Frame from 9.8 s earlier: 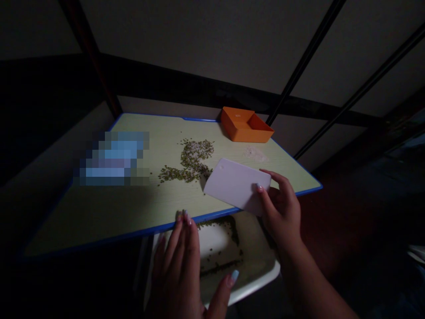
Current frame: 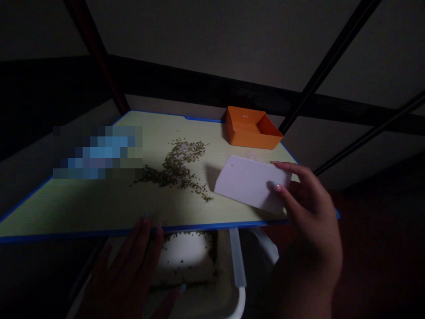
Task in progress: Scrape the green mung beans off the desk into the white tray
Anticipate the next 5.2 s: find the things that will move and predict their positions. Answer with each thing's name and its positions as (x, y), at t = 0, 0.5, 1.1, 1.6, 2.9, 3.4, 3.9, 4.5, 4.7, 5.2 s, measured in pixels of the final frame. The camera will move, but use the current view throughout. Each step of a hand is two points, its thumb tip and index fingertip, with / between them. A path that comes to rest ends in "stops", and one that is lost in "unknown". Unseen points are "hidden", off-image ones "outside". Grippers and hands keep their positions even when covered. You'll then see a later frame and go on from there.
white plastic scraper: (253, 183) (255, 193) (146, 252) (181, 254) (259, 207) (236, 241) (240, 221) (236, 204) (240, 192) (235, 188)
right hand: (272, 184)/(272, 169) (273, 187)/(273, 169) (183, 272)/(163, 250) (205, 274)/(190, 267) (291, 244)/(270, 213) (270, 260)/(241, 234) (285, 241)/(248, 215) (266, 221)/(246, 200) (270, 210)/(249, 192) (267, 198)/(249, 191)

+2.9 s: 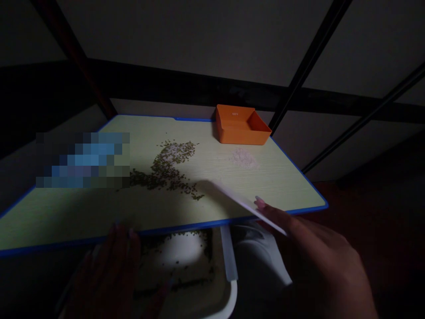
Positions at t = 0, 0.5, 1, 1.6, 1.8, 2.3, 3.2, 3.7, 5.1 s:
white plastic scraper: (244, 204) (223, 238) (228, 218) (225, 202) (230, 190) (223, 187) (222, 196) (240, 183) (223, 195)
right hand: (276, 237)/(254, 209) (256, 255)/(227, 231) (272, 235)/(236, 212) (255, 217)/(234, 198) (258, 206)/(238, 190) (254, 194)/(237, 188) (247, 203)/(232, 203) (257, 182)/(257, 177) (242, 192)/(241, 189)

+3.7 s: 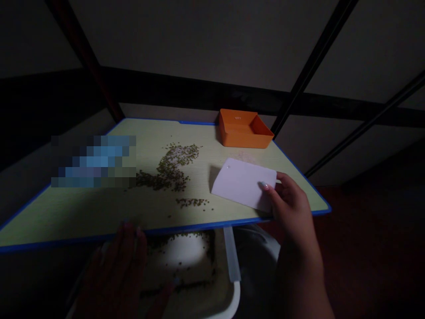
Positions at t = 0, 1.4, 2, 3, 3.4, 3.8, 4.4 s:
white plastic scraper: (244, 184) (228, 196) (221, 202) (233, 191) (231, 194) (242, 197) (234, 195)
right hand: (261, 184)/(261, 179) (246, 194)/(245, 191) (240, 199)/(238, 200) (251, 191)/(251, 188) (251, 194)/(252, 190) (260, 195)/(260, 190) (251, 193)/(253, 191)

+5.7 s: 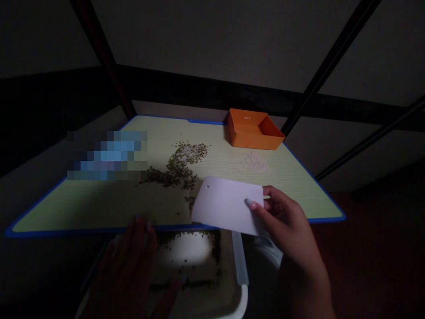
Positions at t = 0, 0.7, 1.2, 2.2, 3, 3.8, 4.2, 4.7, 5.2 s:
white plastic scraper: (229, 205) (240, 202) (233, 203) (224, 198) (224, 202) (222, 200) (221, 198) (206, 192) (206, 192)
right hand: (247, 206)/(250, 205) (259, 203)/(263, 204) (251, 204)/(255, 209) (242, 203)/(243, 202) (242, 203)/(243, 205) (237, 201)/(239, 204) (236, 196)/(240, 199) (223, 192)/(224, 191) (225, 192)/(225, 190)

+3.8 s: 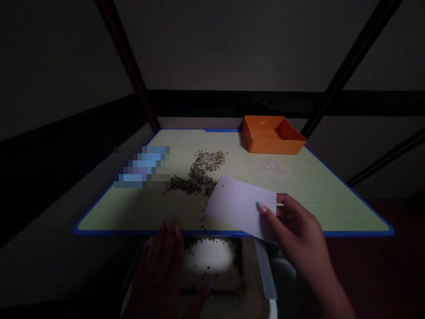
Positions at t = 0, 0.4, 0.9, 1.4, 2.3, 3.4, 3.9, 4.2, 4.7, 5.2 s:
white plastic scraper: (242, 206) (241, 205) (226, 198) (226, 198) (227, 201) (240, 200) (216, 210) (240, 199) (266, 193) (255, 200)
left hand: (195, 283)/(183, 236) (198, 282)/(184, 236) (197, 283)/(183, 236) (196, 283)/(182, 237) (195, 284)/(181, 238) (195, 283)/(182, 238) (195, 279)/(166, 237) (187, 279)/(168, 240) (189, 276)/(181, 235) (191, 276)/(184, 235)
right hand: (258, 208)/(260, 211) (257, 203)/(261, 206) (243, 198)/(244, 197) (245, 199)/(245, 196) (246, 200)/(246, 199) (260, 200)/(260, 196) (236, 209)/(234, 208) (262, 198)/(262, 197) (283, 190)/(288, 192) (274, 196)/(276, 198)

